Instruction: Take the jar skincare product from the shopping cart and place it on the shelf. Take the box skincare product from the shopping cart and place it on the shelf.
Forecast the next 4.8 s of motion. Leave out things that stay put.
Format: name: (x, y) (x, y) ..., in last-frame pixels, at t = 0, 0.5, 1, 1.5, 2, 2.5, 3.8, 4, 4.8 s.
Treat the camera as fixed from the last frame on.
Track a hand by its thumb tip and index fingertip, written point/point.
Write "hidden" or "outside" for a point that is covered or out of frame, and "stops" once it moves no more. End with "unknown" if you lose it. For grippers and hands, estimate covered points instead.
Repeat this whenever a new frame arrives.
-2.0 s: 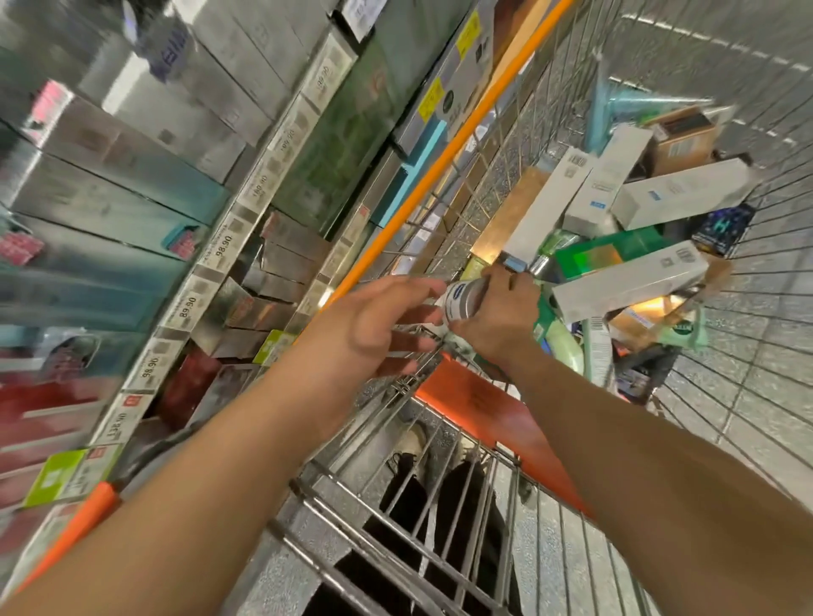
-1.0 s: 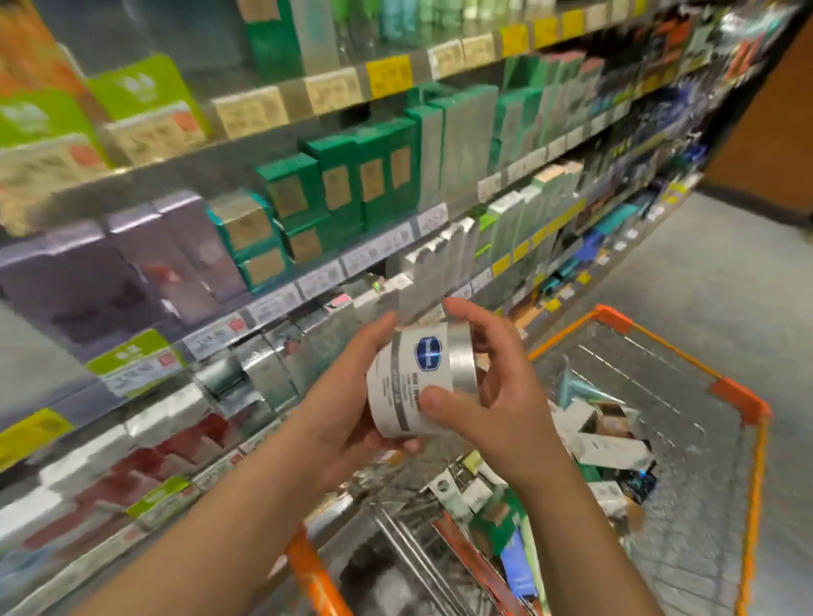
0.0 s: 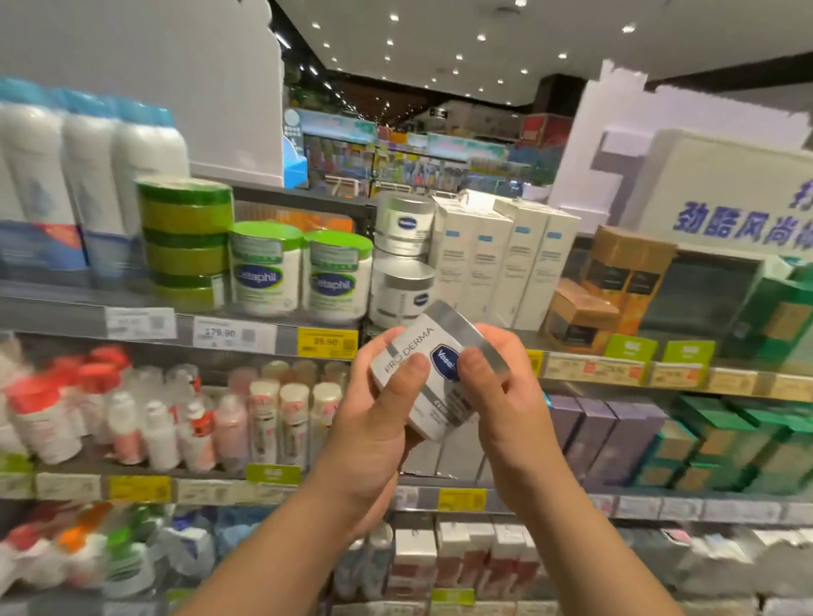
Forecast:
white Vaseline jar with silver lid: (436, 370) (432, 248) (427, 204) (411, 226) (411, 230) (412, 237) (407, 238) (407, 238) hidden
left hand: (426, 366)/(413, 331) (455, 281)/(434, 213) (441, 206)/(421, 177) (416, 237)/(407, 208) (415, 245)/(406, 224) (413, 275)/(409, 182) (406, 346)/(421, 238) (443, 417)/(473, 315) outside
right hand: (451, 352)/(453, 332) (434, 225)/(431, 199) (416, 164)/(424, 164) (395, 203)/(412, 191) (402, 217)/(412, 206) (408, 275)/(418, 209) (488, 356)/(511, 314) (519, 440)/(547, 396) outside

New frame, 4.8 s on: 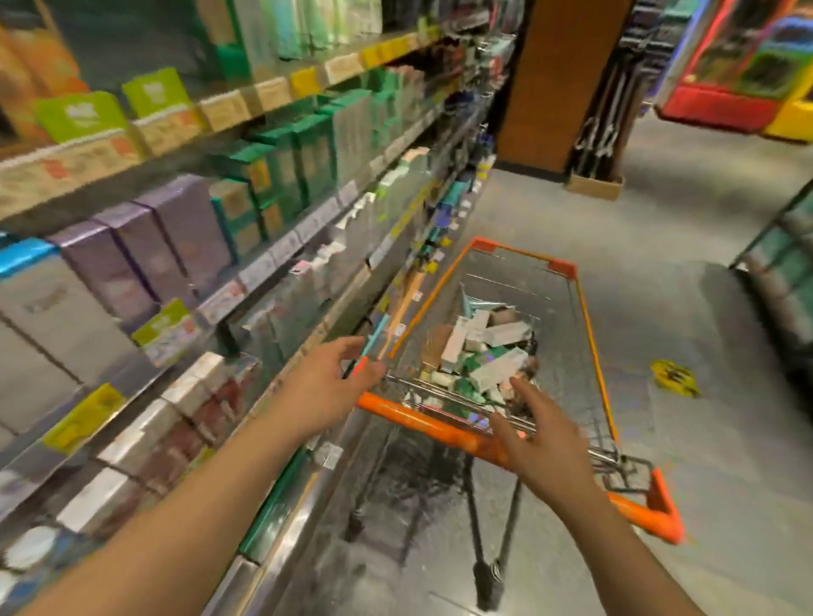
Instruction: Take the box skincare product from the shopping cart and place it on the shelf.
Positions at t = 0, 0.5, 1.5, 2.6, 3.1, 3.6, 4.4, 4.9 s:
wire shopping cart with orange trim: (495, 362) (506, 365) (496, 334) (504, 289) stops
white skincare box with blue logo: (506, 334) (506, 334) (506, 334) (506, 334) (509, 329) (499, 320) (442, 247) (324, 206)
left hand: (394, 366)/(369, 342) (461, 404)/(438, 371) (483, 372)/(476, 381) (468, 319)/(465, 330) (462, 333)/(462, 342) (471, 333)/(471, 337) (412, 196)/(418, 193) (270, 152)/(292, 169)
right hand: (492, 410)/(511, 379) (537, 429)/(561, 406) (540, 399)/(552, 402) (502, 324)/(507, 327) (495, 318)/(501, 326) (498, 312)/(494, 309) (461, 241)/(438, 244) (340, 230)/(342, 166)

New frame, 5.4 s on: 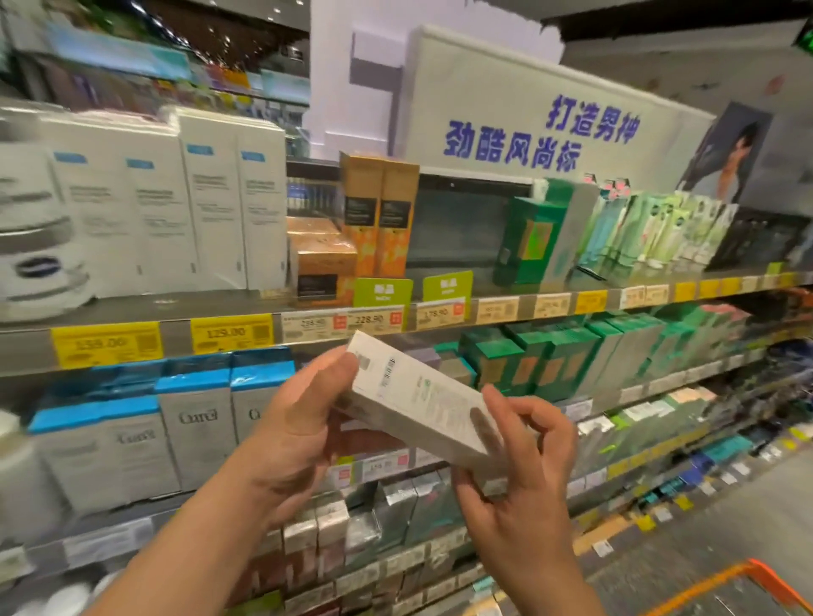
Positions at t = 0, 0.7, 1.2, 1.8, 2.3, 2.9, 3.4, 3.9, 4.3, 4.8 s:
white skincare box with blue logo: (426, 406) (221, 347) (112, 311) (114, 313) (98, 243) (100, 174) (75, 211) stops
left hand: (374, 370)/(394, 363) (116, 395)/(131, 327) (90, 419)/(9, 312) (32, 404)/outside (92, 346)/outside (97, 304)/(12, 213) (81, 296)/outside (65, 297)/(27, 225) (77, 297)/(24, 229) (71, 303)/(35, 238)
right hand: (457, 469)/(484, 385) (304, 324)/(292, 338) (201, 258)/(188, 260) (208, 340)/(219, 261) (86, 263)/(131, 234) (89, 234)/(115, 171) (102, 253)/(122, 198) (108, 270)/(126, 211) (110, 270)/(123, 213) (95, 273)/(119, 218)

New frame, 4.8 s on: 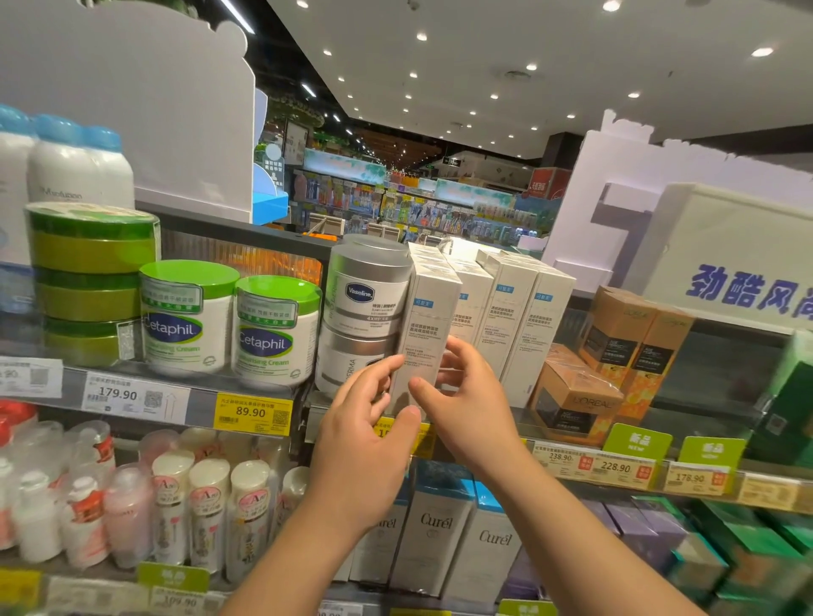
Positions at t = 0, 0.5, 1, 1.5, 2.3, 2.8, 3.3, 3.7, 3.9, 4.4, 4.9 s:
left hand: (411, 408)/(406, 354) (436, 441)/(418, 374) (617, 576)/(603, 486) outside outside outside outside outside outside outside outside
right hand: (412, 377)/(432, 333) (453, 384)/(469, 353) (621, 505)/(623, 488) outside outside outside outside outside outside outside outside

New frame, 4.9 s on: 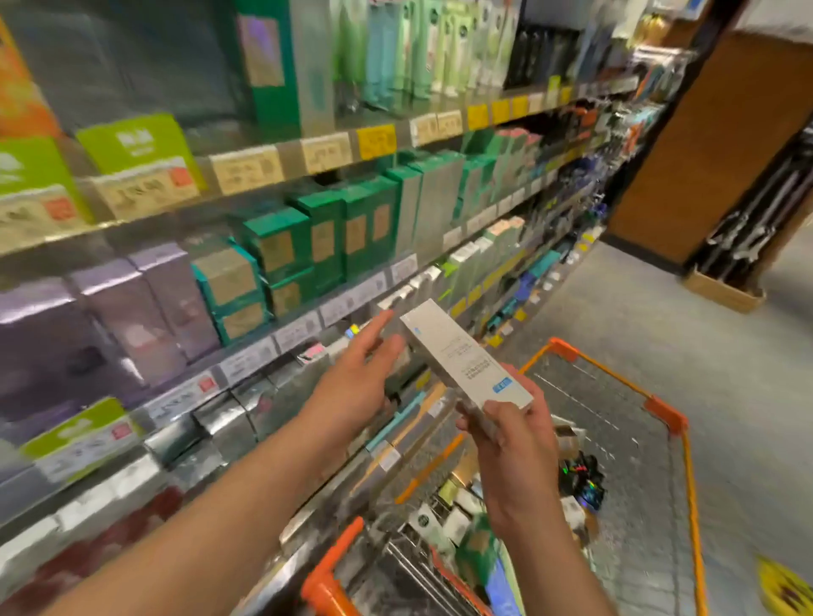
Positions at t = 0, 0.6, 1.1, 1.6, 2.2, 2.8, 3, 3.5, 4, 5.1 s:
white skincare box with blue logo: (465, 361) (206, 302) outside hidden hidden hidden hidden outside hidden hidden
left hand: (389, 324)/(388, 296) (97, 287)/(106, 248) outside outside unknown
right hand: (481, 408)/(492, 370) (286, 312)/(277, 274) outside unknown

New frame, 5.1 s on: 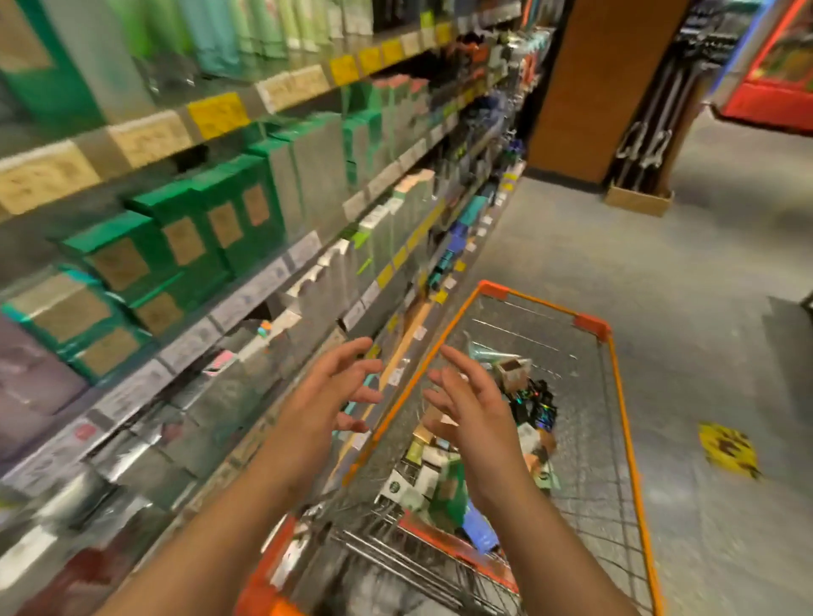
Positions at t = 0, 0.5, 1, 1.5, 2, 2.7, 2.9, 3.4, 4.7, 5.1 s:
tall white skincare box with blue logo: (525, 439) (525, 439) (525, 439) (509, 437) (509, 444) (487, 396) (440, 384) (314, 384) hidden hidden
left hand: (366, 372)/(377, 347) (439, 383)/(450, 383) (445, 415)/(454, 413) (450, 443)/(455, 447) (460, 442)/(468, 448) (453, 392)/(459, 391) (407, 358)/(404, 344) (243, 332)/(269, 330) outside unknown
right hand: (445, 369)/(442, 349) (512, 412)/(510, 406) (496, 439)/(501, 456) (477, 455)/(479, 469) (481, 462)/(481, 471) (474, 446)/(490, 440) (434, 446)/(460, 428) (364, 440)/(370, 404) outside unknown

